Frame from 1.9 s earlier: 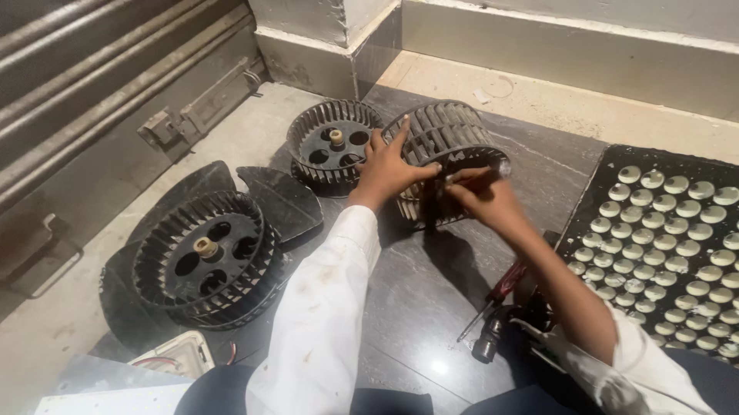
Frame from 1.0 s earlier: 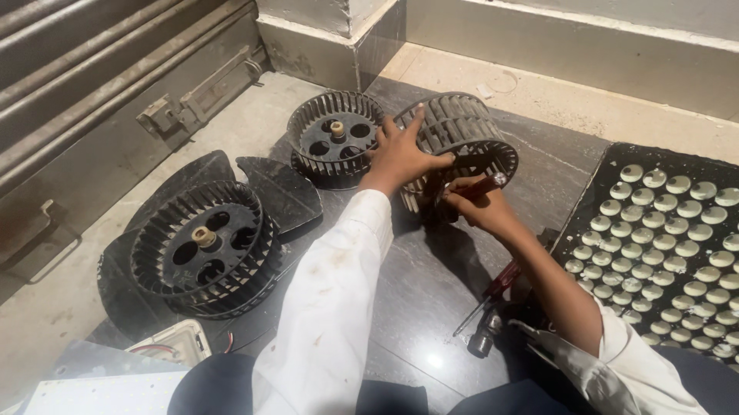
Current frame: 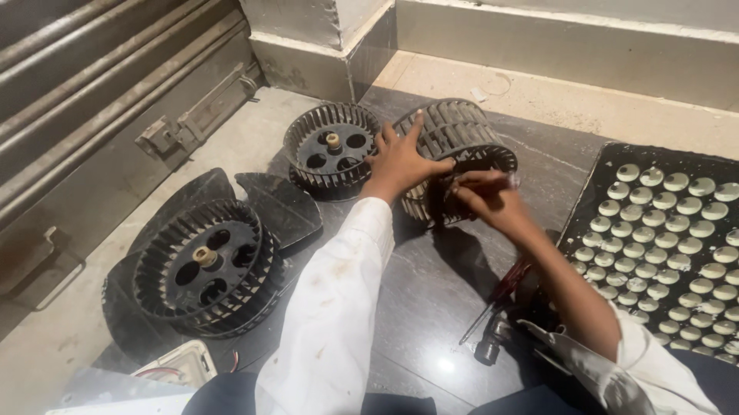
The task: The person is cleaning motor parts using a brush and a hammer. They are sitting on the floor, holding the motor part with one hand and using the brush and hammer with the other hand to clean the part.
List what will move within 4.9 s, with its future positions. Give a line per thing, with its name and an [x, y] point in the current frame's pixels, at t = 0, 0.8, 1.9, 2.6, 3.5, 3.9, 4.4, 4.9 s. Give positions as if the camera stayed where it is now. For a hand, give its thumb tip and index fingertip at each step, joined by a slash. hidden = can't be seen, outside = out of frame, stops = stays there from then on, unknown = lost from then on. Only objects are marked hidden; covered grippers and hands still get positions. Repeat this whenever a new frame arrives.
right hand: [457, 196]/[454, 193] [454, 196]/[453, 193] [469, 196]/[466, 192] [471, 193]/[468, 195] [466, 194]/[467, 196] [471, 196]/[472, 200] [466, 199]/[466, 203] [461, 200]/[461, 195]

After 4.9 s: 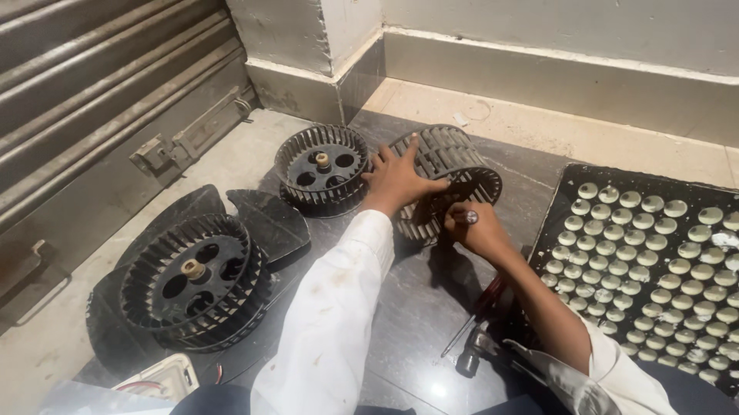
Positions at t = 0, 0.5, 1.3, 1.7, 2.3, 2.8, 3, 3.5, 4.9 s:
black slatted blower wheel: [445, 183] [409, 191] [419, 197] [420, 198] stops
paintbrush with red-brown handle: [458, 217] [434, 225] [554, 143] [549, 143] [526, 106] [535, 126] [543, 116] [532, 120] [517, 119]
left hand: [446, 189]/[413, 134] [449, 176]/[401, 122] [398, 149]/[384, 138] [398, 152]/[387, 138] [412, 153]/[409, 134] [419, 151]/[421, 133] [405, 151]/[409, 133] [402, 152]/[407, 134] [410, 155]/[413, 138]
right hand: [446, 218]/[446, 213] [409, 234]/[407, 234] [523, 135]/[522, 133] [511, 144]/[506, 149] [494, 112]/[491, 126] [511, 124]/[505, 140] [520, 114]/[511, 128] [499, 122]/[500, 140] [480, 129]/[483, 133]

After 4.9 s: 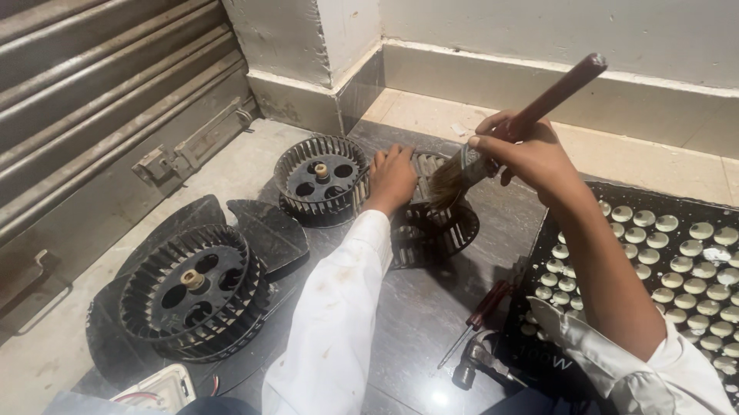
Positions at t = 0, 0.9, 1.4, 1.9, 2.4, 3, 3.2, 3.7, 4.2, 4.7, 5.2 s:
paintbrush with red-brown handle: [513, 131] [530, 123] [519, 126] [486, 147] [499, 140] [524, 131] [517, 127] [509, 129] [526, 122] [490, 136] [503, 129]
right hand: [476, 141]/[480, 144] [491, 137]/[487, 130] [480, 140]/[474, 130] [461, 149]/[456, 139] [459, 140]/[464, 160] [495, 142]/[498, 158] [486, 121]/[484, 141] [483, 118]/[481, 143] [490, 124]/[484, 135] [466, 133]/[465, 122] [480, 131]/[476, 117]

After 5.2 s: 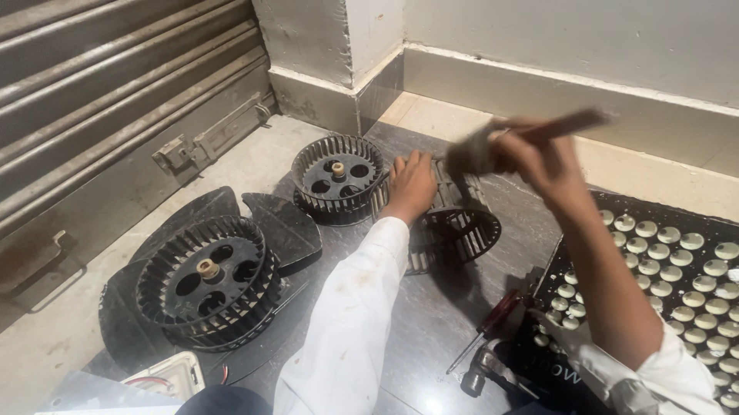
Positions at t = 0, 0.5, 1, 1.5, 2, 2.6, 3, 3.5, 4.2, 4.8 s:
black slatted blower wheel: [440, 213] [437, 215] [426, 218] [434, 217] [435, 214] [409, 185] [409, 182] [405, 187] [411, 188] [415, 190]
paintbrush with red-brown handle: [524, 138] [522, 139] [506, 144] [525, 139] [535, 138] [530, 153] [497, 168] [489, 170] [483, 172] [479, 168]
left hand: [429, 170]/[430, 156] [426, 173]/[427, 155] [416, 165]/[385, 161] [432, 171]/[429, 152] [461, 207]/[407, 163] [399, 226]/[418, 169] [408, 202]/[405, 127] [399, 214]/[403, 141] [401, 201]/[408, 150] [412, 217]/[407, 142]
right hand: [501, 139]/[496, 125] [493, 134]/[494, 131] [472, 149]/[471, 163] [491, 147]/[490, 161] [494, 146]/[494, 160] [494, 153]/[495, 150] [468, 174]/[468, 158] [463, 182]/[463, 165] [449, 176]/[449, 154] [447, 177]/[447, 159]

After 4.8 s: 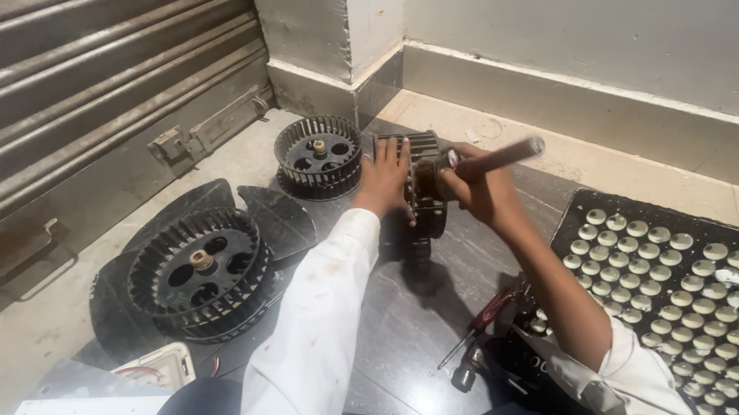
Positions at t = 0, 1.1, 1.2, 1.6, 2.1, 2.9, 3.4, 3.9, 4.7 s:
paintbrush with red-brown handle: [476, 166] [457, 187] [459, 184] [472, 188] [463, 208] [483, 181] [493, 187] [496, 179] [480, 194]
right hand: [443, 175]/[443, 157] [431, 205]/[431, 185] [432, 198]/[431, 184] [446, 202]/[449, 167] [443, 203]/[434, 173] [451, 195]/[452, 168] [458, 205]/[461, 179] [460, 186]/[461, 173] [462, 203]/[450, 181]

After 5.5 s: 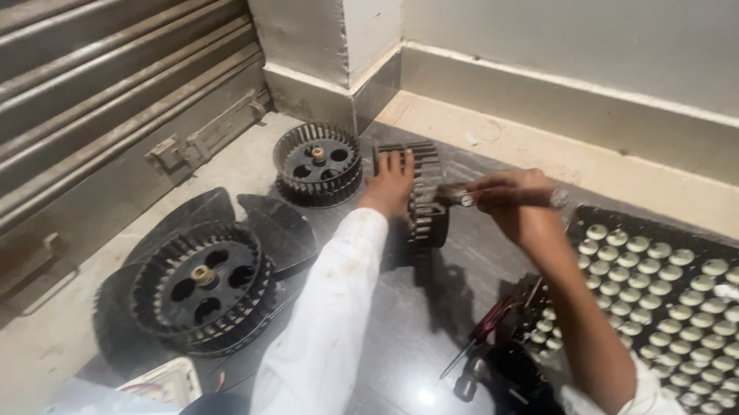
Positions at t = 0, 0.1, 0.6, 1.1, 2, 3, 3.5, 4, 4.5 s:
paintbrush with red-brown handle: [497, 196] [485, 200] [467, 184] [480, 188] [482, 186] [505, 178] [485, 183] [543, 171] [516, 174]
right hand: [476, 192]/[472, 191] [469, 185]/[469, 184] [452, 201]/[450, 183] [446, 190]/[452, 186] [448, 184]/[456, 187] [468, 173]/[475, 176] [460, 176]/[469, 180] [499, 162]/[503, 167] [469, 175]/[473, 174]

